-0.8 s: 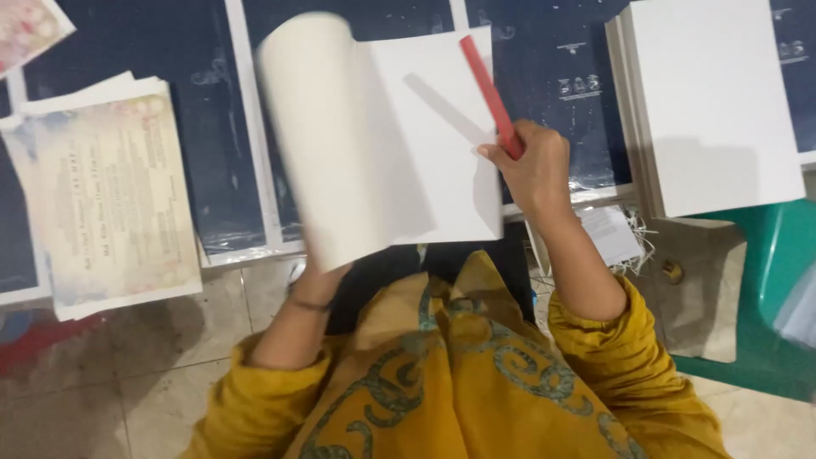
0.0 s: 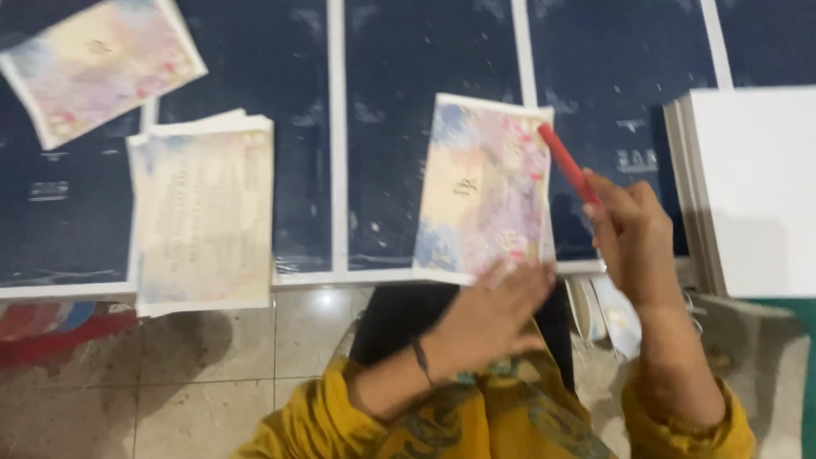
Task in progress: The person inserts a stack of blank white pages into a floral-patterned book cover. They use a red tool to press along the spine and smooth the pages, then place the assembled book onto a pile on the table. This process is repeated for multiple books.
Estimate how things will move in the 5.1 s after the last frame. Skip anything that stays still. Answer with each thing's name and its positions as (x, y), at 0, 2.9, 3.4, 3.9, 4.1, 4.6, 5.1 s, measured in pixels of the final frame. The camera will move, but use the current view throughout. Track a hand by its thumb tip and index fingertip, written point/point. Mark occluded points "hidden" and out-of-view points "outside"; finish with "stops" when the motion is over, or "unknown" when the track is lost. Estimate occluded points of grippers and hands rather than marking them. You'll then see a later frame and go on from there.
red stick tool: (570, 168) (608, 160) (464, 200) (430, 215) (432, 212) (450, 223) (610, 155)
floral book cover: (485, 191) (174, 214) stops
floral book cover: (102, 61) (107, 50) (426, 186) (445, 179) (455, 174) (466, 176) (462, 177)
left hand: (547, 346)/(554, 276) (148, 64)/(149, 61) (400, 239)/(410, 233) (406, 242)/(386, 219) (421, 254)/(404, 223) (434, 252)/(421, 224) (353, 255)/(370, 226)
right hand: (596, 208)/(588, 175) (594, 172)/(590, 171) (457, 258)/(464, 247) (426, 266)/(433, 259) (430, 260)/(438, 235) (452, 275)/(459, 254) (584, 218)/(595, 194)

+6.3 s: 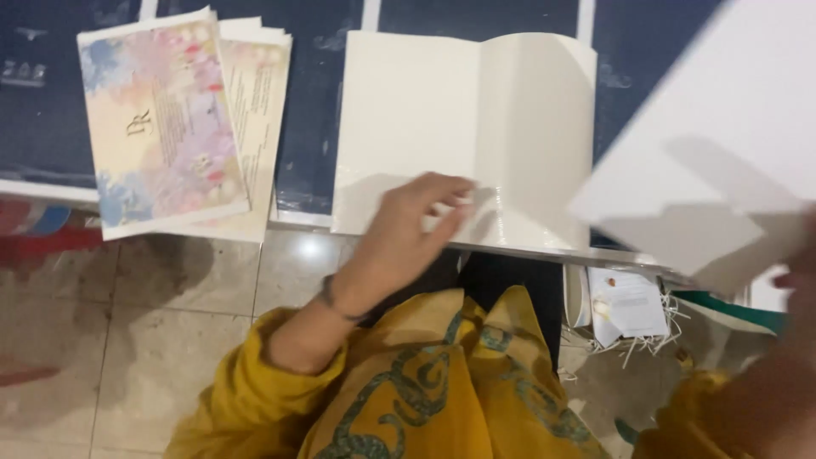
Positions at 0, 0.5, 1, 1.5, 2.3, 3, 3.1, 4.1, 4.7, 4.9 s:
red stick tool: hidden (679, 111) (646, 105) (599, 122) (590, 133) (580, 141) (583, 137) (585, 180) (461, 219) (473, 114)
floral book cover: (467, 140) (449, 133) (453, 134) (459, 137) (451, 142) (455, 144) (457, 140) (507, 156) stops
blank white page insert: (720, 153) (562, 124) (550, 136) (538, 143) (533, 153) (534, 152) (535, 150) hidden hidden hidden
left hand: (464, 210)/(474, 181) (469, 213)/(471, 189) (467, 215)/(474, 184) (463, 215)/(473, 190) (471, 209)/(486, 148) (474, 207)/(488, 141) (456, 203)/(489, 172) (536, 218)/(532, 160) (536, 300)/(567, 257) (524, 316)/(559, 267)
right hand: (778, 208)/(755, 211) (609, 162)/(638, 166) (589, 172)/(631, 170) (578, 172)/(608, 167) (571, 179)/(598, 153) (575, 178)/(595, 157) (573, 177)/(596, 162) (559, 227)/(579, 196) (494, 173)/(514, 217) (473, 109)/(485, 130)

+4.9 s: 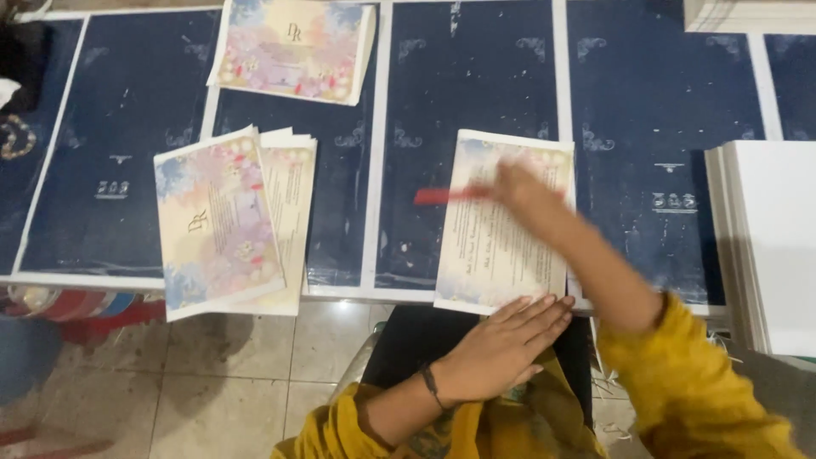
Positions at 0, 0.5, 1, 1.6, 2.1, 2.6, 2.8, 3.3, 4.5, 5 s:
red stick tool: (469, 194) (561, 177) (640, 187) (635, 195) (633, 193) (604, 188) (670, 201) (708, 129) outside (734, 189)
floral book cover: (506, 222) (503, 230) (230, 221) (255, 231) stops
floral book cover: (292, 48) (292, 48) (292, 48) (292, 48) (284, 50) (503, 154) (543, 174) (481, 221) (508, 214) (456, 206)
blank white page insert: hidden hidden hidden hidden hidden hidden hidden hidden outside (602, 188)
left hand: (542, 371)/(568, 321) (469, 268)/(441, 239) (197, 254)/(176, 232) (295, 135)/(289, 127) (353, 101)/(362, 99) (538, 158)/(530, 162) (541, 160)/(543, 148) (384, 112)/(381, 122) (460, 227)/(464, 209) (518, 276)/(511, 265)
right hand: (467, 190)/(481, 205) (569, 201)/(580, 199) (656, 208)/(637, 235) (625, 221)/(620, 223) (615, 216)/(617, 234) (562, 219)/(575, 206) (614, 217)/(630, 208) (682, 181)/(695, 174) outside (649, 232)/(682, 221)

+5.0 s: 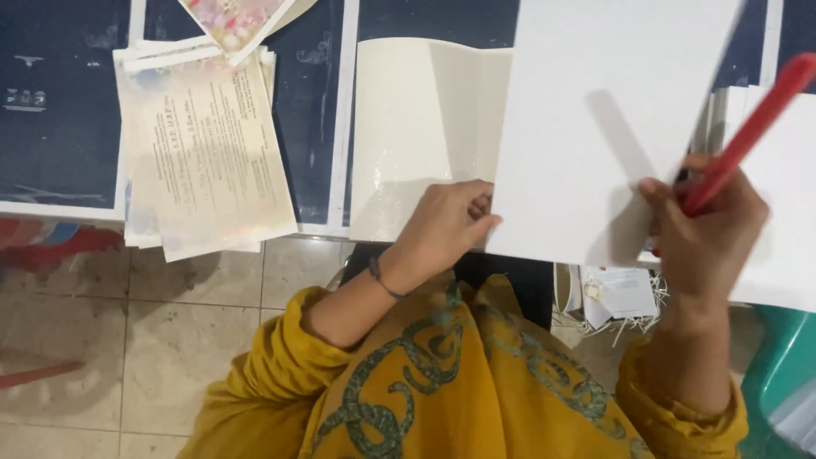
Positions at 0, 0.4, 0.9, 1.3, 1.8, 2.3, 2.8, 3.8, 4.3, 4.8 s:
red stick tool: (746, 138) (678, 121) (666, 122) (616, 124) (607, 139) (616, 140) (569, 173) (474, 194) (434, 165) (554, 90)
floral book cover: (440, 138) (442, 141) (460, 144) (463, 146) (468, 150) (507, 151) (504, 156) (513, 162) (509, 164) (505, 161)
blank white page insert: (606, 128) (563, 137) (556, 139) (542, 148) (545, 155) hidden hidden hidden hidden hidden
left hand: (501, 220)/(495, 208) (485, 214)/(476, 189) (488, 214)/(480, 185) (476, 213)/(479, 186) (423, 291)/(431, 256) (496, 208)/(519, 171) (529, 229)/(532, 175) (535, 310)/(551, 268) (528, 282)/(551, 263) (526, 335)/(547, 332)
right hand: (644, 179)/(681, 170) (607, 165)/(633, 162) (599, 167)/(628, 172) (587, 172)/(613, 171) (582, 186)/(615, 171) (579, 180)/(583, 182) (579, 213)/(577, 192) (492, 207)/(501, 208) (470, 133)/(445, 163) (584, 123)/(574, 85)

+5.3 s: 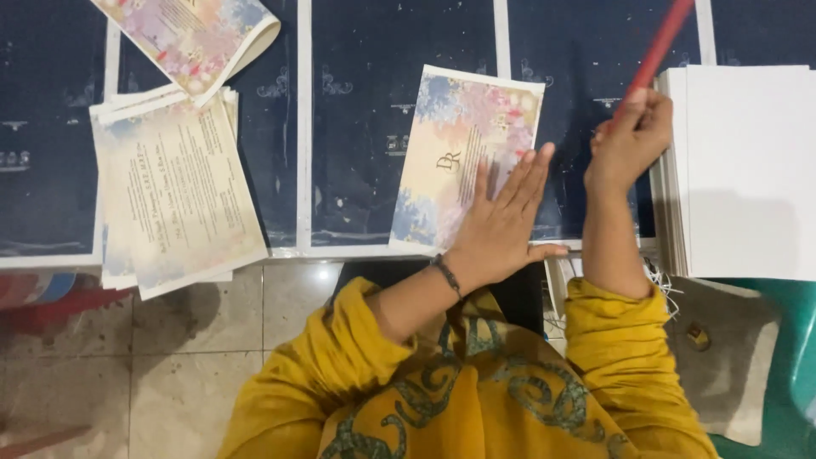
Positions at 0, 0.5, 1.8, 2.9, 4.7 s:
red stick tool: (651, 64) (665, 90) (666, 69) (525, 83) hidden
floral book cover: (467, 162) (480, 164) (189, 174) stops
floral book cover: (189, 36) (189, 36) (189, 36) (189, 36) outside
left hand: (572, 252)/(547, 159) (590, 244)/(579, 157) (668, 274)/(640, 99) (536, 327)/(554, 274) outside
right hand: (643, 89)/(629, 95) (672, 92)/(628, 96) (663, 78)/(641, 52) (527, 118)/(532, 109) (479, 79)/(478, 104)

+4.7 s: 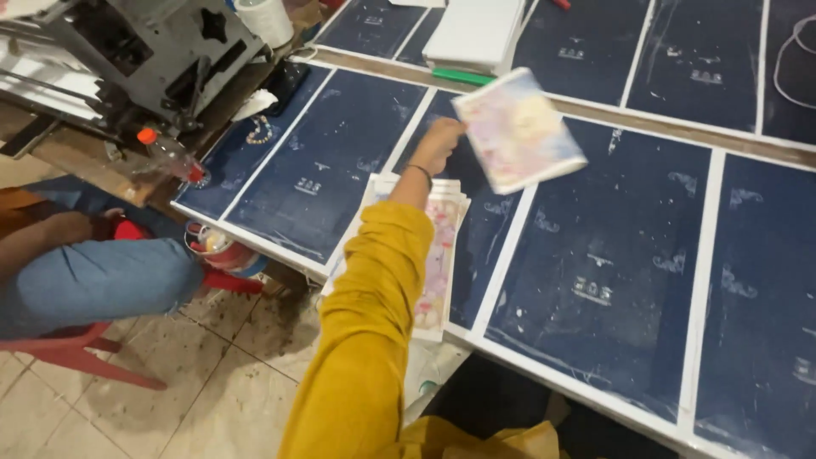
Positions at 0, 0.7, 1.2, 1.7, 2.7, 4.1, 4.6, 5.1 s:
floral book cover: (519, 130) (566, 134) stops
stack of blank white pages: hidden outside outside outside outside (687, 301) (676, 310) (672, 307)
left hand: (471, 121)/(462, 123) (440, 197)/(448, 182) (443, 252)/(447, 239) (775, 458)/(723, 416) (648, 368)/(670, 296) (646, 283)/(618, 258) (613, 285)/(585, 272) (643, 294)/(613, 266)
right hand: (659, 274)/(650, 293) outside outside outside outside (736, 281)/(779, 271) (679, 279)/(747, 261) (714, 312)/(766, 297)

